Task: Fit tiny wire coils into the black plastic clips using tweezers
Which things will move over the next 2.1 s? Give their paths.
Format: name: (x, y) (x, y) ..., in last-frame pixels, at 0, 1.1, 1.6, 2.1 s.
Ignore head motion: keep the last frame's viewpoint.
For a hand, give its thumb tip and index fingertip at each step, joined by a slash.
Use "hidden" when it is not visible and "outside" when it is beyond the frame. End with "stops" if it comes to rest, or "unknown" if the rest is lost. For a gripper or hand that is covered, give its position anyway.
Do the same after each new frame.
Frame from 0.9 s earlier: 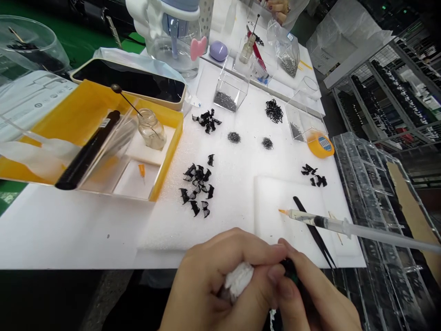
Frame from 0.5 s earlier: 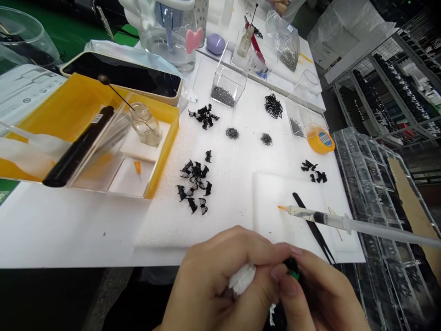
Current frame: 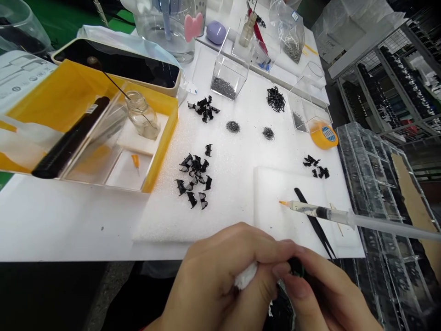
green craft knife: (296, 268) (349, 291) hidden hidden
crumpled white tissue: (246, 276) (249, 276) (259, 290) (265, 297)
left hand: (276, 270)/(306, 269) (277, 257)/(296, 254) (272, 271)/(297, 262) (271, 279)/(300, 264)
right hand: (284, 271)/(292, 253) (311, 275)/(319, 265) unknown

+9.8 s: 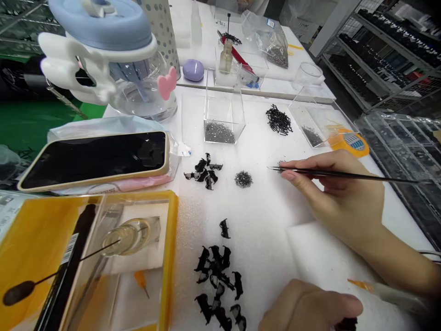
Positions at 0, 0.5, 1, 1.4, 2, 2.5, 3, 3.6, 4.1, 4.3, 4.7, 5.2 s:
black tweezers: (341, 175) (338, 174) (378, 206) (388, 220) (392, 217) (393, 223) (399, 231) (394, 232) (409, 242) (401, 235) (392, 227) (389, 225)
right hand: (288, 177)/(295, 169) (288, 178)/(296, 170) (362, 218)/(357, 212) (361, 251)/(357, 237) (355, 250)/(359, 242) (358, 254)/(365, 247) (389, 260)/(365, 248) (390, 269)/(367, 246) (381, 255)/(371, 252) (373, 252)/(364, 245) (396, 235)/(361, 236) (358, 238)/(360, 246)

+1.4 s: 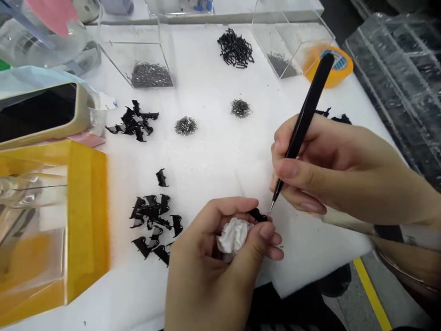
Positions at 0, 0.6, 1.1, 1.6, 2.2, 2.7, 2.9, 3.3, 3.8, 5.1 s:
black tweezers: (302, 127) (309, 121) (309, 129) (308, 134) (304, 139) (307, 142) (307, 139) (305, 134) (305, 133) (308, 141)
left hand: (271, 225)/(259, 209) (271, 223)/(262, 210) (266, 220)/(258, 215) (266, 220)/(261, 222) (265, 223)/(261, 225) (267, 218)/(259, 215) (270, 210)/(249, 206) (265, 220)/(258, 217) (268, 222)/(264, 220) (265, 218)/(260, 218)
right hand: (276, 174)/(282, 162) (276, 177)/(283, 167) (278, 180)/(286, 170) (290, 173)/(285, 171) (292, 182)/(287, 168) (277, 167)/(283, 171) (277, 168)/(286, 168) (307, 142)/(286, 160) (280, 162)/(284, 171) unknown

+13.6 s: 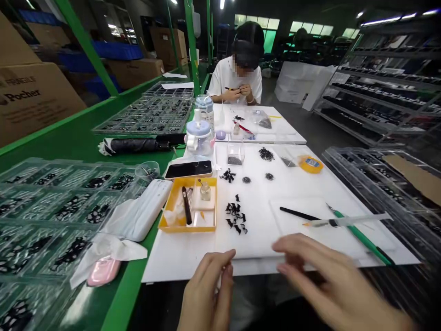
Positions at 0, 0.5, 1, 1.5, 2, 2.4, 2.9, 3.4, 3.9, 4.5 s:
pile of black plastic clips: (236, 217) (236, 217) (236, 217) (236, 217) (237, 213) (236, 213) (237, 213) (244, 218) stops
left hand: (229, 270)/(238, 253) (240, 243)/(237, 231) (238, 244)/(240, 230) (237, 246)/(238, 239) (240, 244)/(239, 231) (239, 245)/(240, 233) (238, 246)/(241, 245) (240, 248)/(240, 247) (239, 247)/(241, 245) (241, 246)/(241, 239)
right hand: (285, 276)/(275, 263) (260, 227)/(252, 226) (251, 223)/(247, 217) (253, 226)/(250, 217) (248, 217)/(245, 211) (246, 222)/(239, 216) (253, 229)/(230, 220) (265, 222)/(247, 209) (266, 220)/(249, 212) (266, 222)/(246, 207)

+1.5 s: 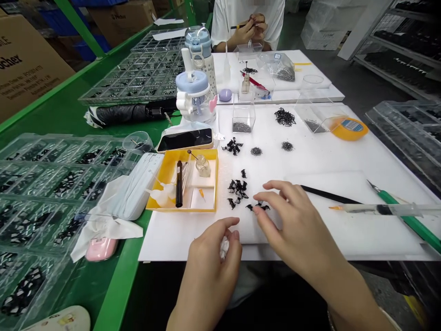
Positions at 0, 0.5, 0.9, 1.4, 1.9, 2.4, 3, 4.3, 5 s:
pile of black plastic clips: (238, 191) (238, 192) (237, 192) (238, 192) (247, 198) (249, 198) (249, 196) hidden hidden
left hand: (235, 233)/(238, 223) (239, 230)/(239, 213) (238, 231)/(240, 216) (237, 233)/(241, 230) (239, 235)/(240, 232) (238, 234)/(241, 230) (240, 233)/(241, 223) (241, 179)/(235, 174) (238, 183)/(234, 175)
right hand: (257, 209)/(253, 199) (251, 199)/(248, 191) (248, 205)/(240, 197) (256, 213)/(228, 202) (273, 204)/(250, 188) (274, 202)/(253, 191) (273, 205)/(249, 186) (250, 213)/(238, 202) (264, 204)/(253, 197)

